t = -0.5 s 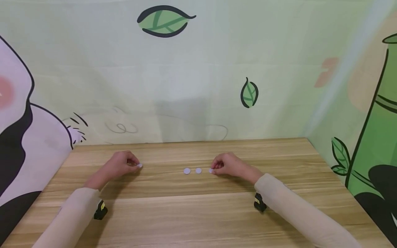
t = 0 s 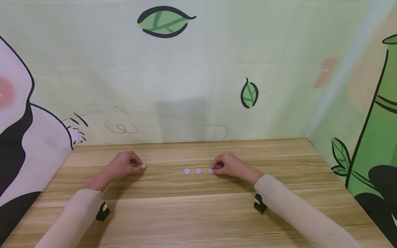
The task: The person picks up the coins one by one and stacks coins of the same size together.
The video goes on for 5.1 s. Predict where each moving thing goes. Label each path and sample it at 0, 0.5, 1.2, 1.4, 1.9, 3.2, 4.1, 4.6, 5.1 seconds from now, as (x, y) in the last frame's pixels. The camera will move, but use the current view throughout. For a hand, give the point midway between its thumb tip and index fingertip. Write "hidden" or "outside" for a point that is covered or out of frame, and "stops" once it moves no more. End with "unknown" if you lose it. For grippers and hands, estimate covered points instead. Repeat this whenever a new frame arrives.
small silver coin: (143, 166) (147, 166) (154, 167) (156, 167) (163, 167) (180, 167) (187, 167) (189, 168) (194, 168)
left hand: (145, 163) (149, 163) (156, 164) (158, 164) (165, 164) (179, 164) (186, 165) (187, 166) (191, 166)

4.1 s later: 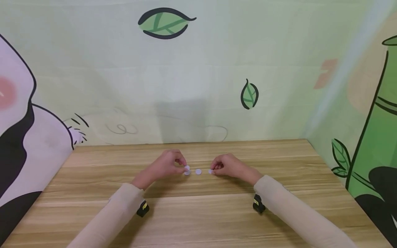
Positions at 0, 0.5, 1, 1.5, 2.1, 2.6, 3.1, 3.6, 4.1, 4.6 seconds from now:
small silver coin: (187, 167) (189, 168) (194, 168) (198, 169) (206, 170) (209, 170) stops
left hand: (186, 165) (187, 166) (191, 166) (195, 166) (202, 167) (204, 168) (206, 168) stops

